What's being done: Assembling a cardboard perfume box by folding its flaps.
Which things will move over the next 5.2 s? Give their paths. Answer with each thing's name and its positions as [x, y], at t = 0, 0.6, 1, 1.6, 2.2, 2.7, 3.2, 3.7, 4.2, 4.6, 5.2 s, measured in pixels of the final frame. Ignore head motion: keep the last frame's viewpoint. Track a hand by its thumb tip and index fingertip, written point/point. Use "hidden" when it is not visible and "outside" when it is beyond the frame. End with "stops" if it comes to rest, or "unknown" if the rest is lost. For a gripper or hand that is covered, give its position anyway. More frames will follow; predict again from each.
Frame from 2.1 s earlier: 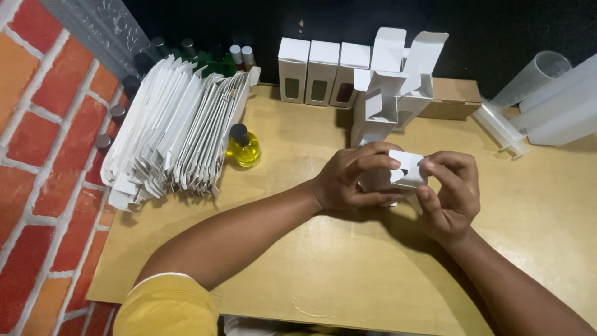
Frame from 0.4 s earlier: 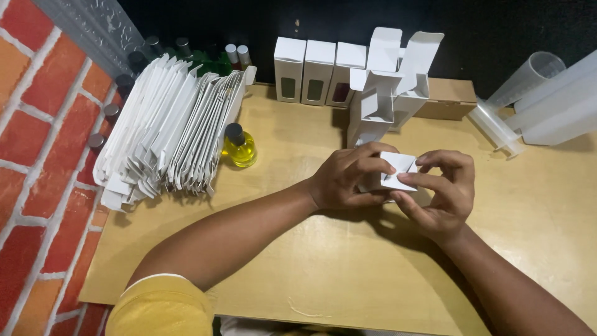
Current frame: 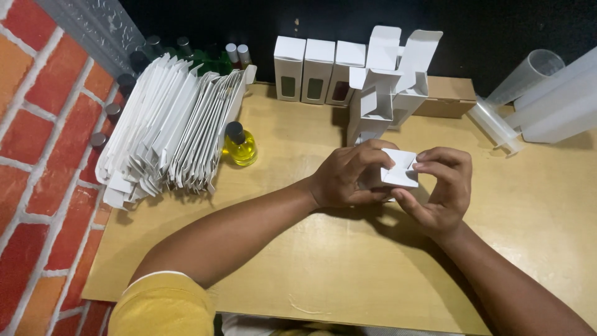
white cardboard perfume box: [395, 171] [389, 176] [390, 185] [386, 182] [392, 184] [387, 179] [389, 178] [390, 183] [388, 184] [393, 185] [391, 191]
left hand: [391, 197]/[391, 165] [391, 201]/[400, 150] [396, 196]/[407, 158] [392, 204]/[396, 157] [389, 217]/[400, 156] [393, 209]/[396, 152] [397, 207]/[401, 152] [393, 213]/[400, 157] [391, 215]/[399, 159] [384, 212]/[399, 160] [390, 216]/[408, 169]
right hand: [394, 188]/[416, 165] [399, 197]/[403, 185] [402, 201]/[420, 164] [392, 200]/[400, 191] [400, 207]/[417, 174] [399, 197]/[414, 174] [395, 196]/[415, 176] [400, 198]/[413, 185] [396, 202]/[408, 187] [405, 205]/[420, 174] [405, 186]/[409, 161]

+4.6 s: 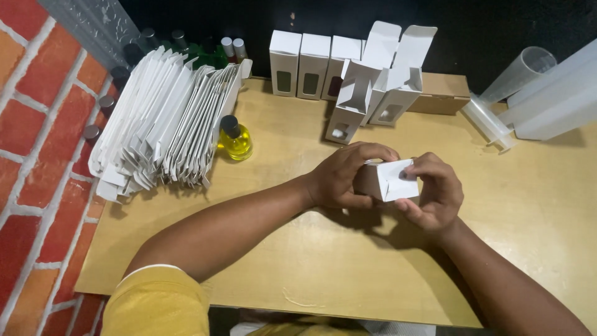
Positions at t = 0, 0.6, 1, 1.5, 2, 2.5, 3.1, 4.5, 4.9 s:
white cardboard perfume box: [387, 180] [385, 186] [413, 180] [389, 185] [375, 192] [403, 188] [388, 183] [392, 190] [392, 185]
left hand: [377, 207]/[393, 155] [383, 210]/[402, 164] [381, 216]/[400, 162] [394, 210]/[406, 153] [391, 172]/[400, 156] [383, 163]/[394, 153] [380, 206]/[398, 156] [382, 210]/[398, 165] [387, 204]/[398, 159]
right hand: [399, 200]/[414, 170] [399, 181]/[404, 157] [462, 185]/[447, 153] [426, 157]/[398, 152] [411, 165]/[403, 156] [455, 192]/[458, 187] [406, 217]/[406, 179] [415, 197]/[437, 176] [408, 187]/[422, 136]

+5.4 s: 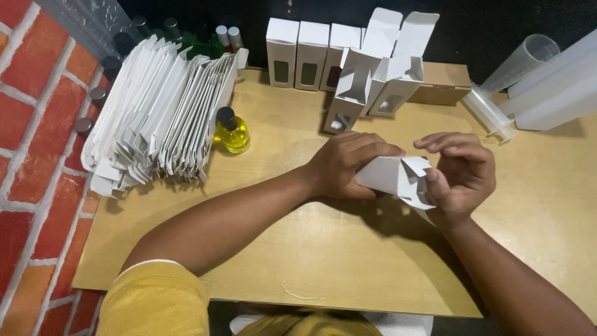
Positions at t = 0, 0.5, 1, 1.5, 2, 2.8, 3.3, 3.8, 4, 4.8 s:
white cardboard perfume box: [393, 177] [394, 195] [392, 173] [387, 160] [386, 156] [387, 160] [386, 165] [385, 162] [384, 166] [400, 163]
left hand: [390, 197]/[400, 153] [381, 222]/[395, 174] [388, 199]/[390, 136] [385, 184]/[380, 133] [395, 185]/[390, 136] [387, 184]/[388, 150] [390, 182]/[395, 149] [385, 168]/[367, 144] [387, 167]/[369, 144] [386, 183]/[392, 152]
right hand: [431, 169]/[448, 153] [417, 166]/[429, 161] [467, 200]/[407, 150] [407, 194]/[433, 163] [419, 173]/[413, 162] [411, 174]/[406, 158] [424, 164]/[408, 144] [424, 158]/[398, 127] [417, 181]/[397, 132] [421, 184]/[430, 124]

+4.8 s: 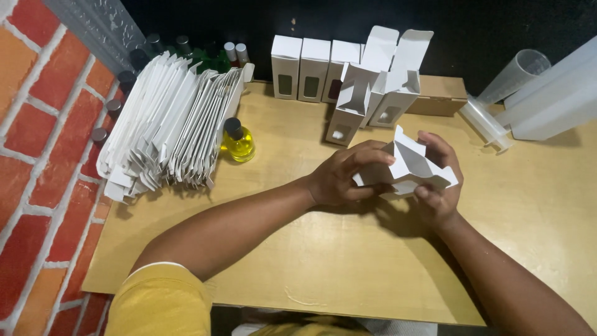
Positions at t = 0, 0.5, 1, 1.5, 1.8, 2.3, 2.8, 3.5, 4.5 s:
white cardboard perfume box: [399, 169] [399, 163] [396, 168] [398, 170] [397, 173] [394, 181] [397, 186] [393, 177] [392, 184]
left hand: [387, 188]/[392, 158] [385, 183]/[390, 142] [383, 183]/[386, 137] [382, 189]/[389, 151] [380, 190]/[393, 160] [377, 203]/[396, 179] [381, 207]/[389, 185] [384, 198]/[387, 179] [372, 202]/[384, 177]
right hand: [420, 189]/[428, 132] [419, 178]/[423, 124] [415, 182]/[425, 142] [408, 191]/[418, 161] [404, 193]/[424, 167] [393, 202]/[410, 179] [392, 209]/[407, 185] [402, 198]/[415, 186] [402, 207]/[405, 190]

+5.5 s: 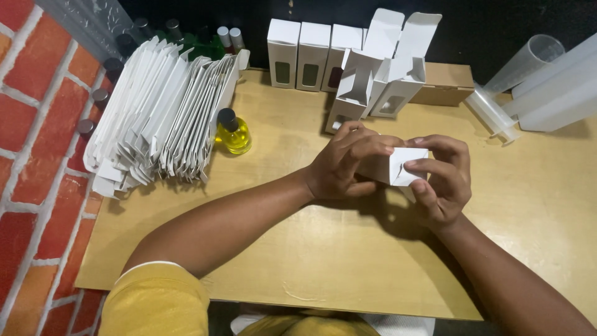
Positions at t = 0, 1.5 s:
right hand: [417, 184]/[411, 166] [419, 167]/[416, 139]

